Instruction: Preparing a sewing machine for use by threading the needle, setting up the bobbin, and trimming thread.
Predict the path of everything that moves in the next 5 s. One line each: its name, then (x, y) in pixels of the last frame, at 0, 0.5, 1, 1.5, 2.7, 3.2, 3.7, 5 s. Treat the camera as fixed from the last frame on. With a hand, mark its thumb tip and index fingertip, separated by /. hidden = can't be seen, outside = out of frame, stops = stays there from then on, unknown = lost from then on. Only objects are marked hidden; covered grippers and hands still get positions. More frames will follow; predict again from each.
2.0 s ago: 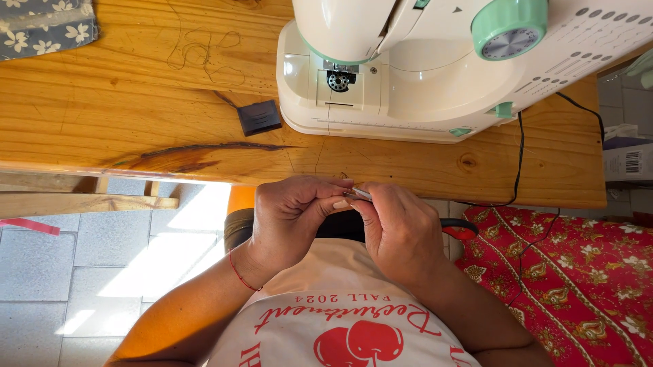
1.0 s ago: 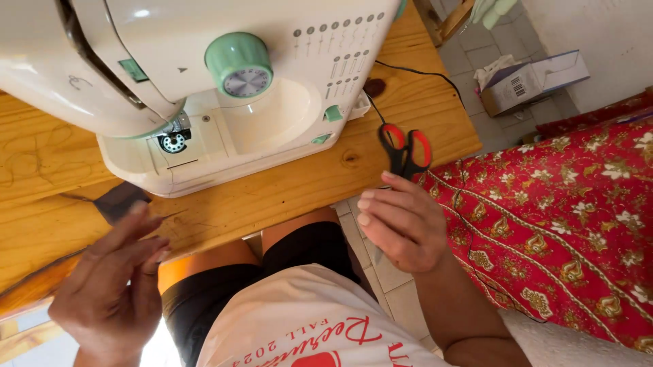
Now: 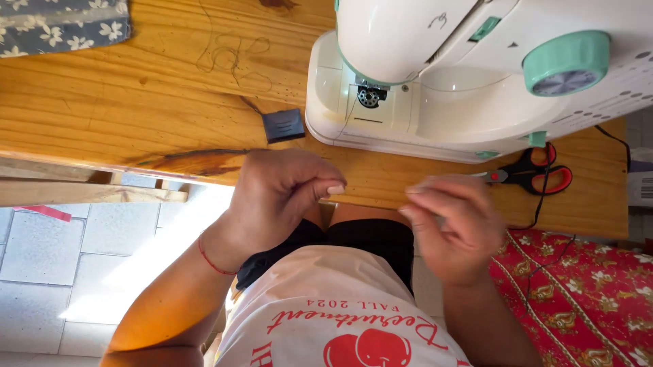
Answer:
dark sewing thread: (346, 153) (320, 168) (321, 128) (303, 135) (320, 123) (350, 142) (368, 132) (381, 123)
left hand: (338, 181)/(338, 187) (287, 153)/(313, 106) (276, 153)/(322, 139) (284, 176)/(292, 165) (249, 106)/(260, 73) (358, 153)/(357, 137) (355, 135)/(359, 135) (371, 123)/(374, 121)
right hand: (405, 200)/(414, 195) (370, 174)/(378, 166) (315, 160)/(333, 184) (317, 213)/(314, 172) (351, 143)/(341, 142) (365, 142)/(357, 153) (391, 122)/(382, 132) (393, 120)/(390, 124)

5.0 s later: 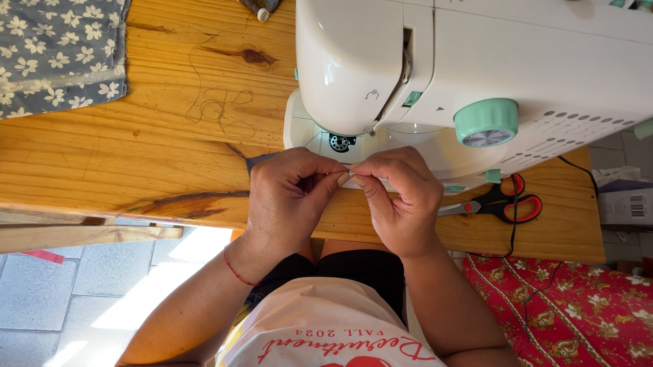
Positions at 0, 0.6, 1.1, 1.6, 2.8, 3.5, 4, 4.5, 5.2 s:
dark sewing thread: (348, 169) (346, 163) (347, 154) (347, 146) stops
left hand: (340, 169)/(342, 168) (334, 161)/(338, 162) (337, 160)/(347, 160) (342, 162)/(347, 154) (355, 154)/(344, 139) stops
right hand: (358, 166)/(356, 171) (365, 173)/(361, 174) (359, 178)/(351, 159) (360, 182)/(350, 149) (379, 168)/(349, 130) (378, 164)/(350, 128) stops

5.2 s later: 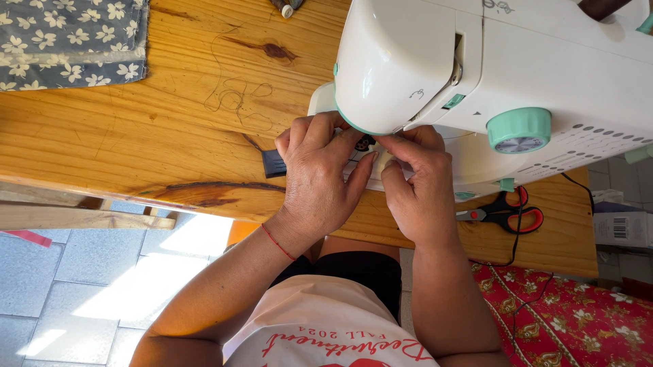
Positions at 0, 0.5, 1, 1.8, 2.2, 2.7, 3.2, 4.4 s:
dark sewing thread: (369, 141) (369, 140) (370, 140) (371, 140) (371, 140) (366, 142) (358, 157) (359, 198)
left hand: (372, 153)/(363, 135) (372, 154)/(363, 135) (372, 154)/(363, 135) (374, 154)/(363, 135) (374, 153)/(364, 134) (368, 153)/(361, 131) (347, 130)/(339, 125) (354, 198)/(357, 198)
right hand: (391, 161)/(370, 126) (391, 160)/(368, 123) (391, 158)/(370, 124) (390, 159)/(371, 123) (390, 160)/(372, 125) (400, 155)/(383, 127) (386, 150)/(376, 135) (367, 200)/(367, 204)

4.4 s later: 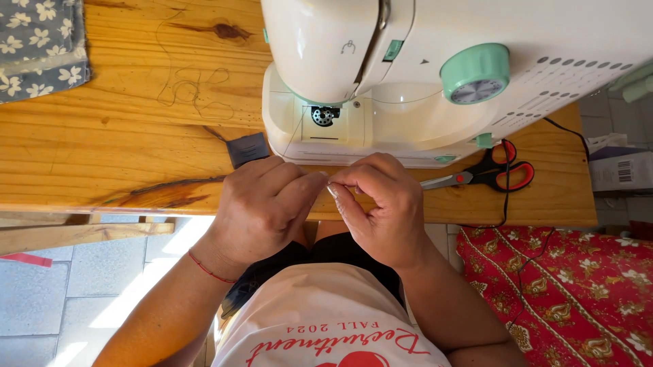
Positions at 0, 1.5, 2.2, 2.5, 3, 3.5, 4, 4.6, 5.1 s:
dark sewing thread: (325, 179) (331, 156) (338, 144) (335, 150) (323, 169) (330, 161) (334, 142) (334, 137) (334, 136)
left hand: (318, 180)/(322, 180) (320, 155)/(323, 154) (319, 146)/(328, 146) (318, 155)/(323, 155) (307, 164)/(322, 165) (317, 158)/(325, 160) (322, 145)/(327, 142) (323, 141)/(328, 138) (325, 137)/(330, 138)
right hand: (336, 180)/(336, 185) (335, 155)/(335, 152) (349, 141)/(349, 148) (350, 145)/(352, 152) (328, 166)/(331, 173) (342, 153)/(341, 164) (352, 161)/(348, 153) (349, 163)/(339, 138) (350, 163)/(337, 138)

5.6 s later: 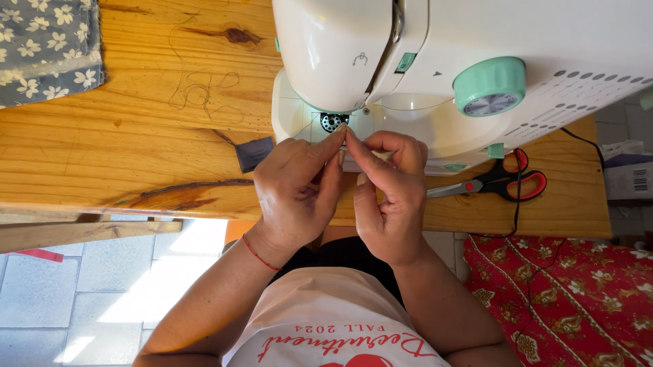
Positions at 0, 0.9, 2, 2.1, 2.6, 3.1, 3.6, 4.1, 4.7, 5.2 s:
dark sewing thread: (346, 127) (338, 116) stops
left hand: (337, 151)/(343, 137) (339, 132)/(333, 116) (341, 134)/(333, 115) stops
right hand: (365, 169)/(347, 133) (363, 152)/(337, 105) (360, 154)/(334, 108) (360, 153)/(336, 107) (359, 153)/(335, 109) (359, 153)/(335, 107) (359, 153)/(335, 107) (356, 152)/(336, 109) (358, 152)/(333, 107) (356, 151)/(333, 103)

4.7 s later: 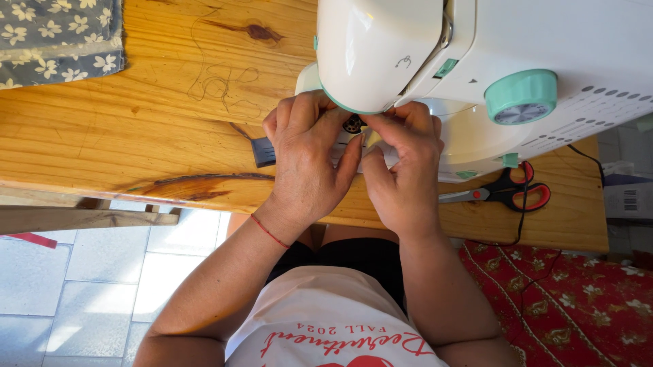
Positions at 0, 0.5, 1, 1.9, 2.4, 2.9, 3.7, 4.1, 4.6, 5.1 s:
dark sewing thread: (357, 118) (357, 117) (357, 117) (357, 117) (357, 117) (358, 117) (357, 117) (321, 112) (335, 110) (340, 111)
left hand: (362, 137)/(353, 115) (361, 137)/(353, 115) (361, 136)/(353, 116) (361, 136)/(352, 114) (362, 135)/(353, 114) (362, 136)/(355, 114) (362, 134)/(354, 115) (296, 119)/(305, 123) (342, 97)/(329, 91) (342, 94)/(319, 106)
right hand: (375, 154)/(355, 108) (373, 152)/(356, 104) (374, 152)/(357, 104) (374, 153)/(356, 106) (372, 151)/(356, 105) (372, 152)/(357, 103) (382, 138)/(377, 91) (383, 136)/(381, 92) (383, 135)/(379, 119) (383, 136)/(377, 117)

